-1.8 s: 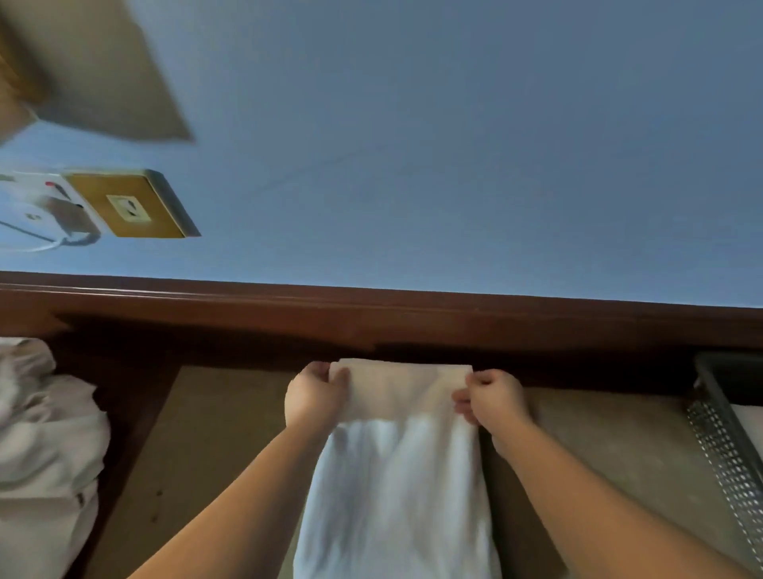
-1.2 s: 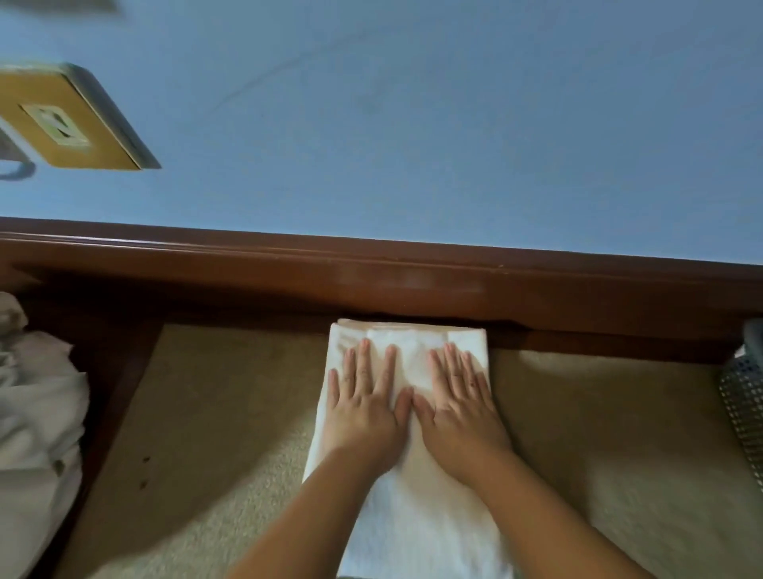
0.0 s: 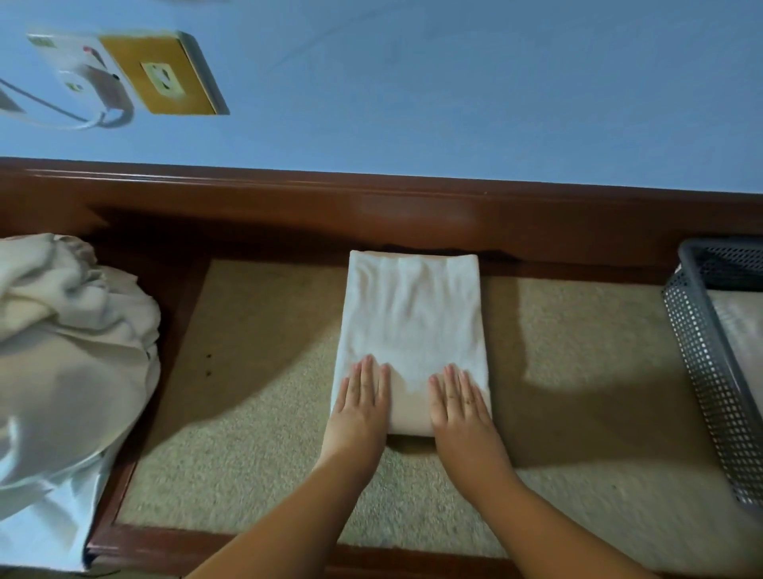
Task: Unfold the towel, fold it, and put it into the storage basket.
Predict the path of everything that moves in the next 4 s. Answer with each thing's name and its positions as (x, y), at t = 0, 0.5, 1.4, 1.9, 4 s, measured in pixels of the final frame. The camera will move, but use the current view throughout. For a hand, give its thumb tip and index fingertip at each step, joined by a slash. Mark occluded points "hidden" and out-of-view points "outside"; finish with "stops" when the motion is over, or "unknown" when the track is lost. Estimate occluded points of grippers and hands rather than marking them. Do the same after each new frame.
white hotel towel with gold lettering: (411, 343) (431, 380) (447, 387) (436, 380) outside
left hand: (370, 415)/(373, 359) (358, 446)/(376, 413) (387, 285)/(393, 266) (384, 389)/(362, 391) outside
right hand: (454, 419)/(447, 374) (505, 447)/(486, 422) (515, 300)/(498, 277) (495, 382)/(504, 397) outside

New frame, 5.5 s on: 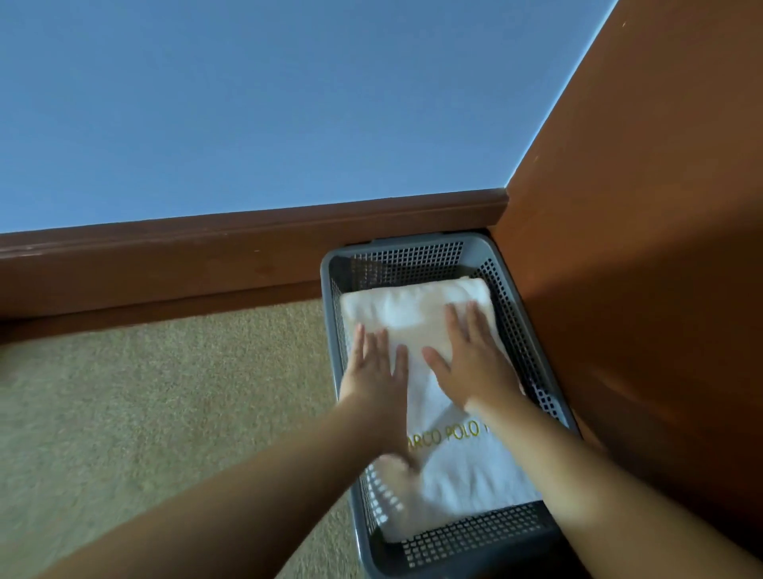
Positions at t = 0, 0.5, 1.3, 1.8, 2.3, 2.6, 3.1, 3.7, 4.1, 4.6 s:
left hand: (419, 448)/(398, 334) (401, 462)/(400, 384) outside unknown
right hand: (430, 347)/(454, 306) (417, 387)/(435, 342) outside outside unknown

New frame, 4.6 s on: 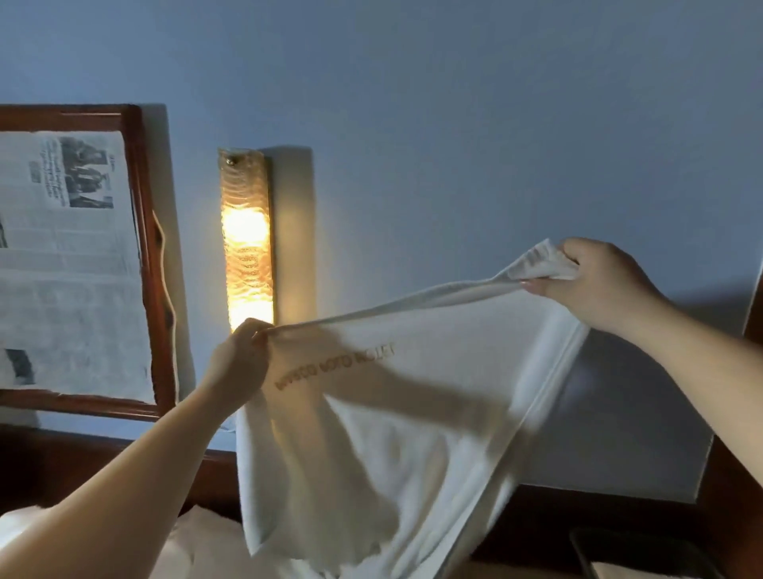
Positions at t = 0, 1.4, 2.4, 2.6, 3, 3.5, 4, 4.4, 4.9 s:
white hotel towel with gold lettering: (393, 436) (451, 457) (398, 495) (398, 486) (378, 488) (355, 469) (391, 430) (393, 432) (369, 442)
left hand: (263, 334)/(274, 334) (424, 319)/(428, 335) (377, 341)/(393, 348) (381, 358)/(398, 368) (409, 322)/(399, 325) (274, 319)/(266, 340) (418, 319)/(392, 300) (403, 309)/(395, 317) (282, 279)/(279, 288)
right hand: (524, 282)/(569, 281) (464, 317)/(486, 321) (437, 386)/(435, 396) (441, 362)/(445, 372) (412, 446)/(428, 479) (487, 391)/(495, 396) (419, 294)/(417, 300) (436, 315)/(443, 325) (498, 390)/(507, 397)

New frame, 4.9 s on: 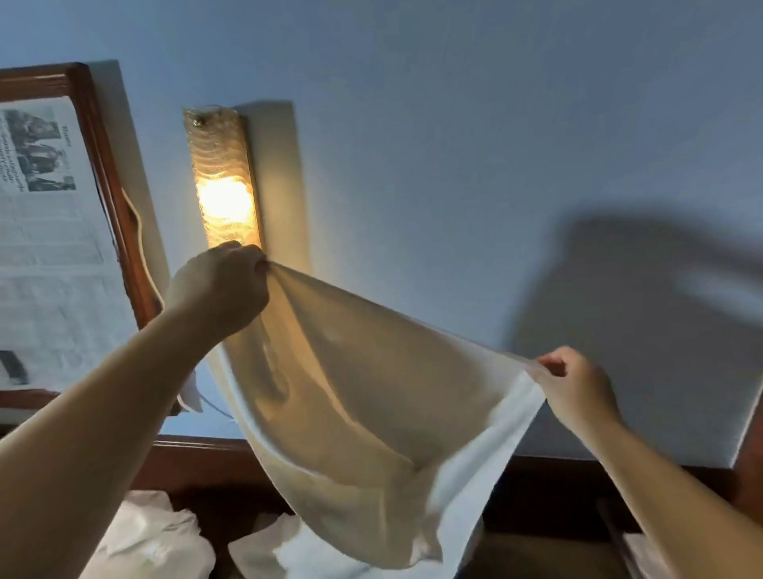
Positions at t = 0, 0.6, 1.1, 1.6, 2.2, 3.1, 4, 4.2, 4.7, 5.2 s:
white hotel towel with gold lettering: (381, 442) (453, 469) (419, 488) (422, 501) outside outside outside outside outside (563, 536)
left hand: (264, 259)/(264, 269) (446, 335)/(420, 335) (392, 296)/(391, 304) (320, 355)/(330, 357) (419, 503)/(405, 502) outside outside/(484, 578) outside/(538, 575) (536, 482)/(536, 491) (540, 378)/(501, 378)
right hand: (526, 370)/(537, 377) (440, 294)/(466, 304) (486, 354)/(494, 362) (500, 348)/(533, 350) (487, 527)/(498, 523) outside outside (606, 567)/(606, 577) (644, 479)/(613, 465) (592, 406)/(592, 414)

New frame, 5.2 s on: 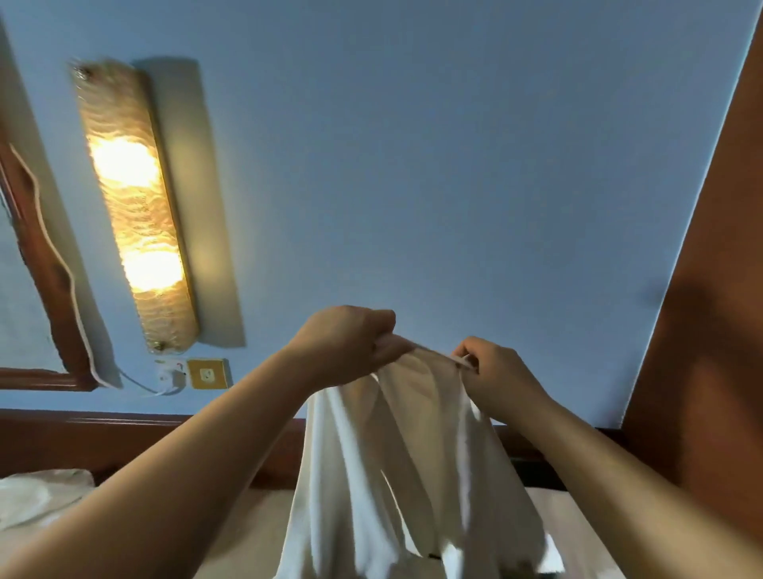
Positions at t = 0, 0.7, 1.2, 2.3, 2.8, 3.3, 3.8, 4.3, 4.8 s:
white hotel towel with gold lettering: (411, 478) (321, 456) (336, 519) (321, 546) (271, 561) (256, 521) (244, 528) (250, 504) (287, 470)
left hand: (405, 338)/(371, 339) (234, 285)/(208, 299) (349, 411)/(342, 382) (261, 374)/(270, 369) (254, 370)/(254, 366) (266, 357)/(268, 356) (262, 366)/(270, 364) (253, 338)/(242, 338) (225, 409)/(253, 403)
right hand: (459, 365)/(457, 372) (487, 411)/(498, 413) (443, 397)/(459, 417) (392, 459)/(405, 463) (309, 449)/(317, 450) (280, 368)/(279, 375) (287, 352)/(302, 359) (281, 323)/(281, 343) (338, 266)/(350, 282)

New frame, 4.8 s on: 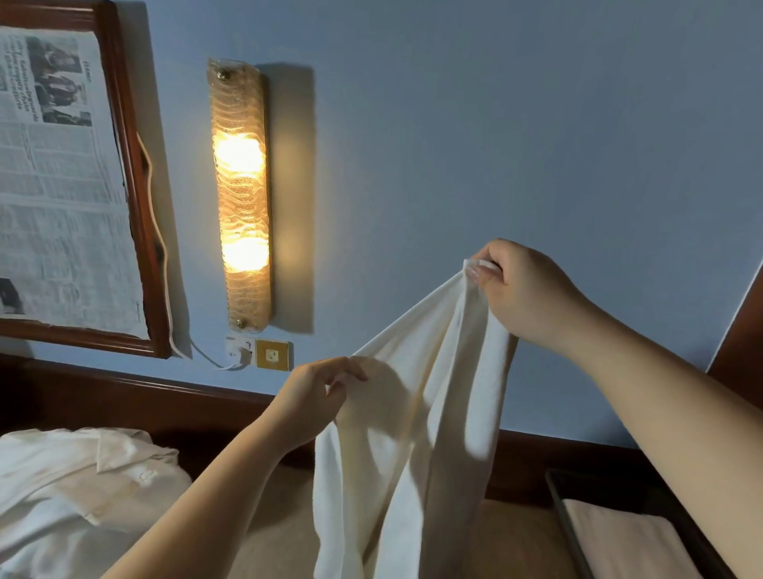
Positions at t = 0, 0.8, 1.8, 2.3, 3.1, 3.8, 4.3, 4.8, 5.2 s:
white hotel towel with gold lettering: (408, 442) (434, 477) (429, 503) (391, 520) (399, 539) (472, 572) outside outside outside
left hand: (335, 384)/(363, 381) (464, 392)/(440, 392) (386, 396)/(379, 416) (377, 414)/(360, 428) (329, 537)/(345, 528) (362, 568)/(378, 541) (337, 554)/(328, 555) outside outside
right hand: (473, 266)/(481, 281) (455, 292)/(459, 307) (477, 390)/(470, 388) (451, 396)/(431, 411) (477, 397)/(488, 402) (547, 428)/(527, 425) (524, 446)/(504, 448) (529, 445)/(500, 446) (537, 447)/(542, 459)

